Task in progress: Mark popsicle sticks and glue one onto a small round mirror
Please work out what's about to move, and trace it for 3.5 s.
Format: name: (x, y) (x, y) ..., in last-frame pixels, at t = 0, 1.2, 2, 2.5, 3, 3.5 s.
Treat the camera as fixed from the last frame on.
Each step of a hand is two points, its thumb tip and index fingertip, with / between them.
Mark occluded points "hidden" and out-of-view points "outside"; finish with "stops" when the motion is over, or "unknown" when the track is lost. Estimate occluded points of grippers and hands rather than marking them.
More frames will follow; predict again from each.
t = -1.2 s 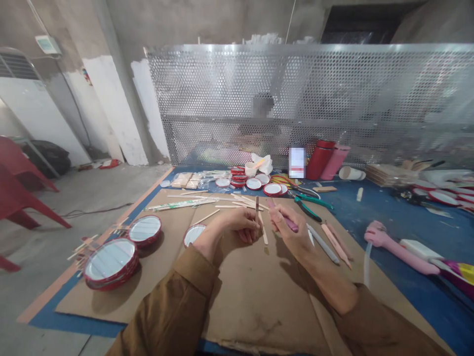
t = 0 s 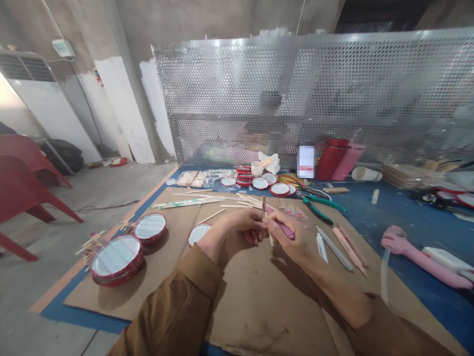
pink pen: (281, 223) (282, 225) (289, 218) (289, 218) (289, 218) hidden
right hand: (265, 218)/(271, 232) (266, 218)/(269, 231) (275, 210)/(279, 213) stops

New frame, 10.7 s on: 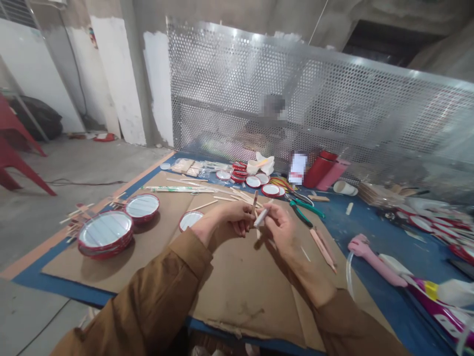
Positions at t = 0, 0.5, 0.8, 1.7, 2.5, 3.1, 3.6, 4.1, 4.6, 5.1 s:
light grey pen: (261, 217) (275, 219) stops

